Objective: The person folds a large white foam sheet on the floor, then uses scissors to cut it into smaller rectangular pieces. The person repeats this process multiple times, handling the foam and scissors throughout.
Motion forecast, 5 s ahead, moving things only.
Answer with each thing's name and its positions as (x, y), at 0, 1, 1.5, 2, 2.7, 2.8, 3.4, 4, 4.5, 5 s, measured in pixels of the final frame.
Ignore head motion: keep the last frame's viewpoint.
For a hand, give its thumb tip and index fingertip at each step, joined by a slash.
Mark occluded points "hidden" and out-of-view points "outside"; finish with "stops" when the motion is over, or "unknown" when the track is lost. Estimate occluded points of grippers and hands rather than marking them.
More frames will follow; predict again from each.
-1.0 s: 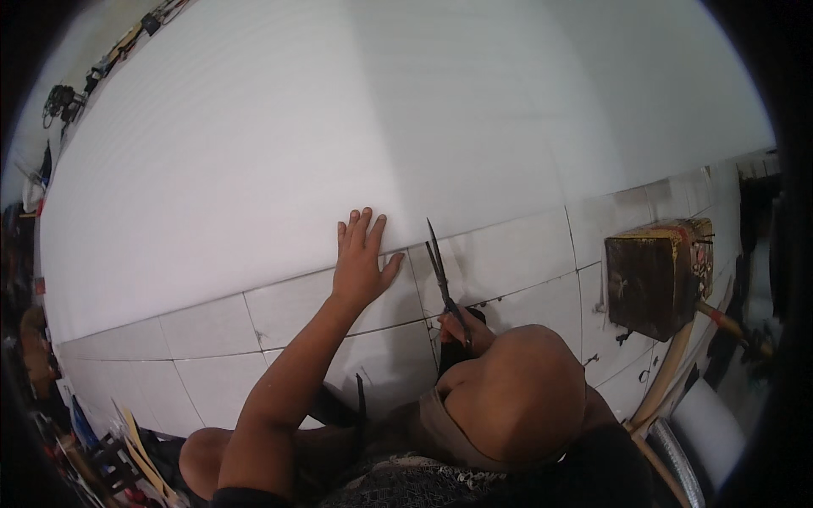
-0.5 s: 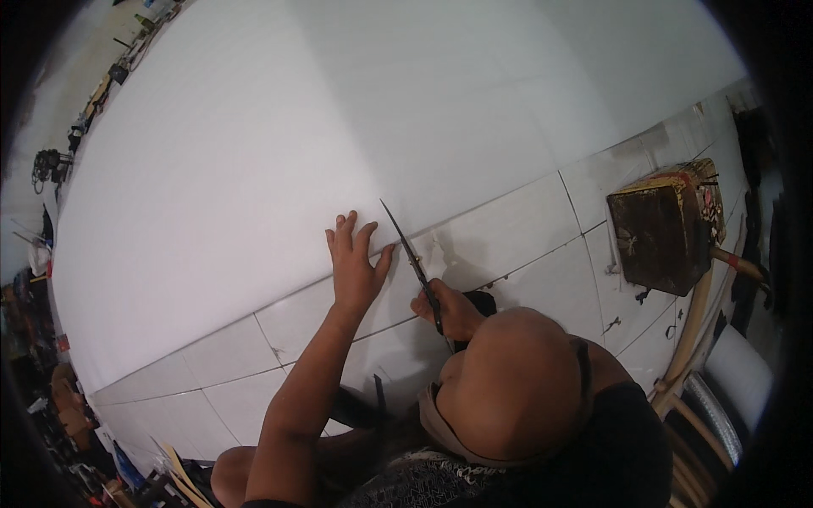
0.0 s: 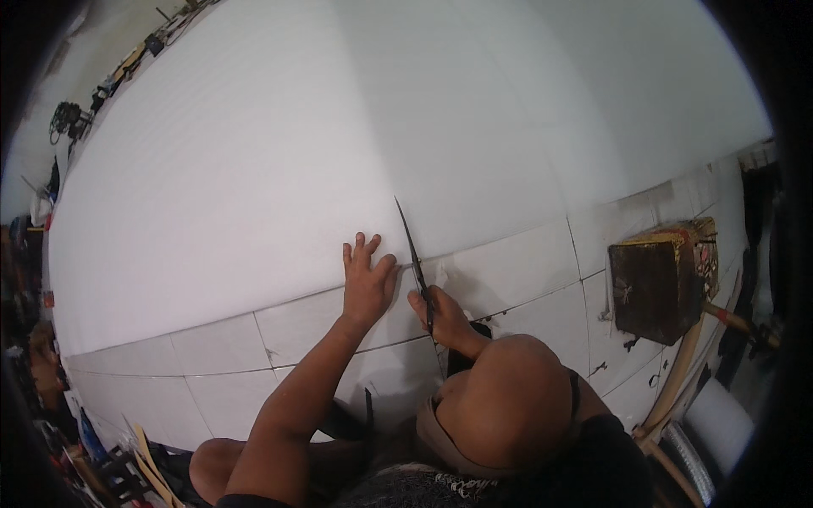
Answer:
black scissors: (418, 271) (395, 190) (381, 146) (368, 111) (365, 89) (361, 89) (368, 105) (367, 100) (345, 43) (348, 35)
left hand: (396, 270)/(392, 260) (397, 275)/(394, 262) (398, 280)/(391, 264) (399, 286)/(391, 266) (342, 118)/(318, 99) (336, 115)/(311, 99) (344, 125)/(317, 111) (349, 147)/(320, 134) (334, 104)/(307, 96) (319, 44)/(300, 39)
right hand: (413, 297)/(427, 309) (386, 205)/(403, 234) (365, 154)/(385, 188) (356, 115)/(376, 144) (351, 97)/(371, 122) (348, 98)/(366, 124) (360, 119)/(374, 147) (357, 113)/(369, 127) (337, 49)/(352, 66) (339, 41)/(353, 55)

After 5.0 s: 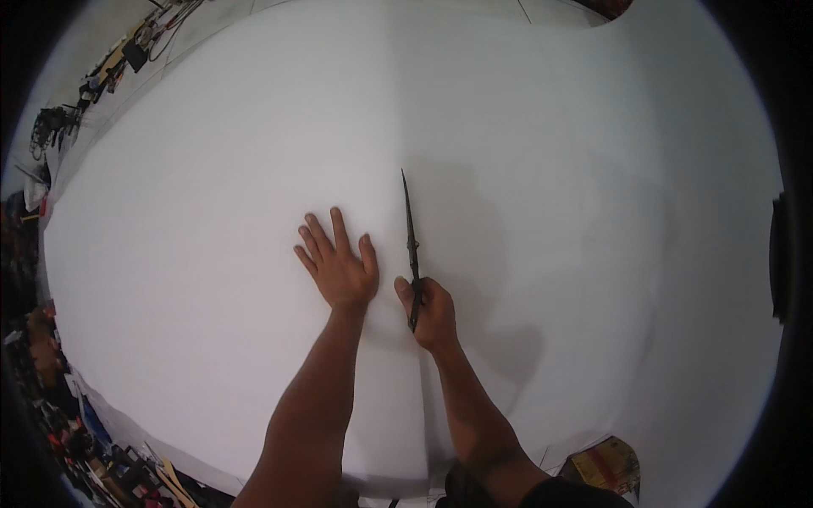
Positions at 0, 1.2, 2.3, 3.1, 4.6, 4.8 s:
black scissors: (413, 248) (440, 9) (529, 481) hidden (510, 507) (510, 507)
white foam sheet: (222, 241) (222, 241) (222, 241) (222, 241) (313, 486) (310, 483)
left hand: (363, 238)/(331, 211) (362, 253)/(332, 221) (232, 497)/(218, 488) (373, 464)/(368, 458) (408, 482)/(397, 469) (412, 478)/(396, 464)
right hand: (399, 279)/(415, 303) (428, 45)/(449, 74) (507, 477)/(514, 469) outside/(438, 503) (438, 483)/(439, 464) (427, 490)/(430, 468)

